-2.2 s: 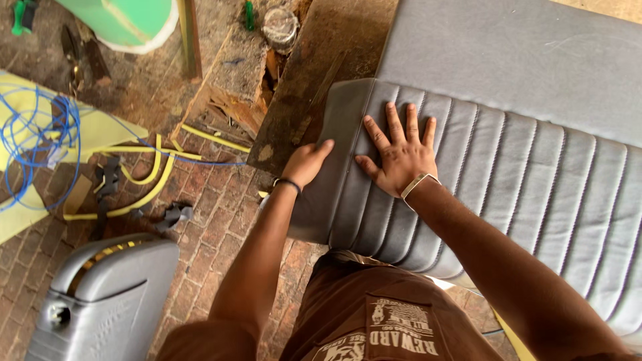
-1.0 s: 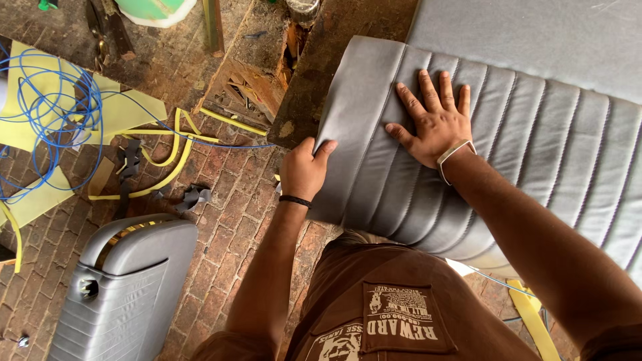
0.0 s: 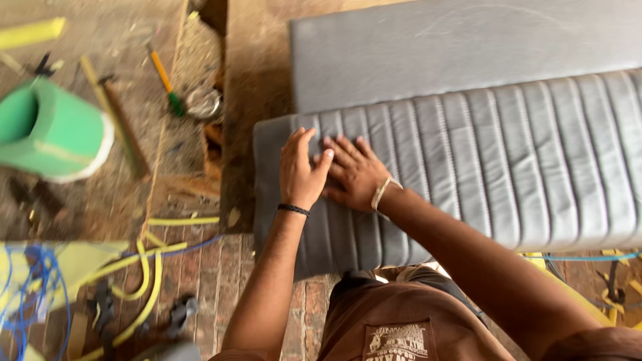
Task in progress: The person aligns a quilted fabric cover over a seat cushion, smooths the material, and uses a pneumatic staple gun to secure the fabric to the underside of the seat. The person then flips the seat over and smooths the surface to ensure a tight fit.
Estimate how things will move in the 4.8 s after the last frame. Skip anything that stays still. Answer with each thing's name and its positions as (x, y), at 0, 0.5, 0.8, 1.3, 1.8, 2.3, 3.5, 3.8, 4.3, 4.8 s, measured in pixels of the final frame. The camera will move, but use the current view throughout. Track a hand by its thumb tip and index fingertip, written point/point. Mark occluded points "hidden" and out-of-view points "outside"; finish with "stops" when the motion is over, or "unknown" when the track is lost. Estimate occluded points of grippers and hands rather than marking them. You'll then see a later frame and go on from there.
gray quilted fabric cover: (451, 170) (445, 178) (427, 183) (450, 170) (472, 161) (477, 155) (468, 171) (464, 177) (457, 174) (549, 172)
gray seat cushion: (471, 60) (471, 60) (471, 60) (471, 60) (471, 60) (471, 60) (461, 80) (474, 89) (473, 90) (514, 70)
left hand: (326, 152)/(309, 131) (406, 96)/(401, 67) (508, 105)/(517, 76) (599, 96)/(614, 68) (626, 153)/outside (632, 158)/outside (614, 225)/outside (607, 228)/(637, 178) (607, 236)/(625, 202) outside
right hand: (325, 194)/(320, 157) (562, 202)/(582, 179) (641, 182)/outside outside/(630, 194) (634, 220)/(616, 222) (591, 225)/(586, 236) (620, 202)/(580, 205) (639, 191)/(609, 190) outside/(614, 159) outside/(606, 189)

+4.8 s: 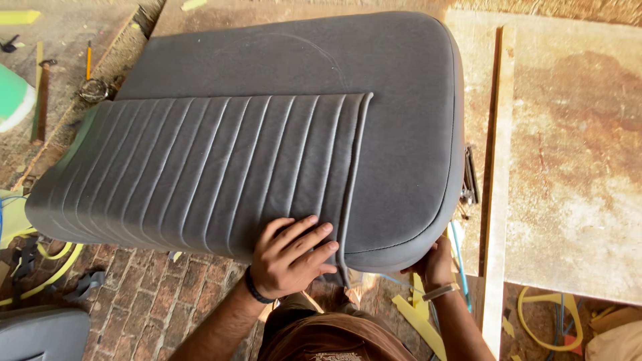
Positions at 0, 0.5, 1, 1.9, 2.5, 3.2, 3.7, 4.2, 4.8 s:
gray quilted fabric cover: (206, 175) (129, 132) (183, 15) outside outside (226, 47) (249, 25) (258, 19) (261, 36)
gray seat cushion: (291, 105) (275, 69) (422, 44) outside outside (445, 19) (435, 55) stops
left hand: (336, 270)/(333, 243) (316, 210)/(317, 166) outside outside outside unknown
right hand: (441, 228)/(406, 233) (437, 230)/(395, 224) (435, 122)/(397, 131) outside/(408, 11) outside/(434, 17) (381, 152)/(361, 169) (400, 117)/(388, 125) (395, 127)/(386, 127) (394, 135)/(385, 134)

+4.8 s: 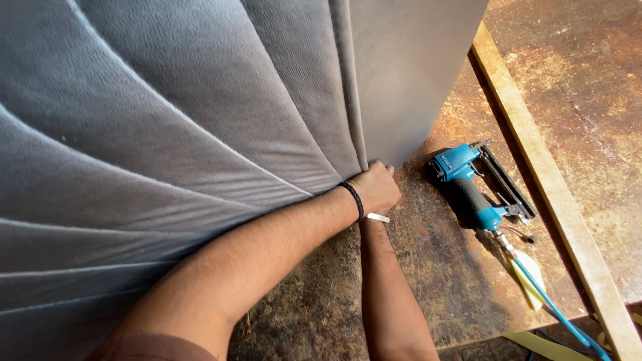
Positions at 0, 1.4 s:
gray quilted fabric cover: (171, 140) (148, 162)
blue pneumatic staple gun: (476, 188) (456, 176)
left hand: (385, 200)/(378, 196) (368, 175)/(364, 176)
right hand: (382, 167)/(372, 168) (430, 193)/(462, 171)

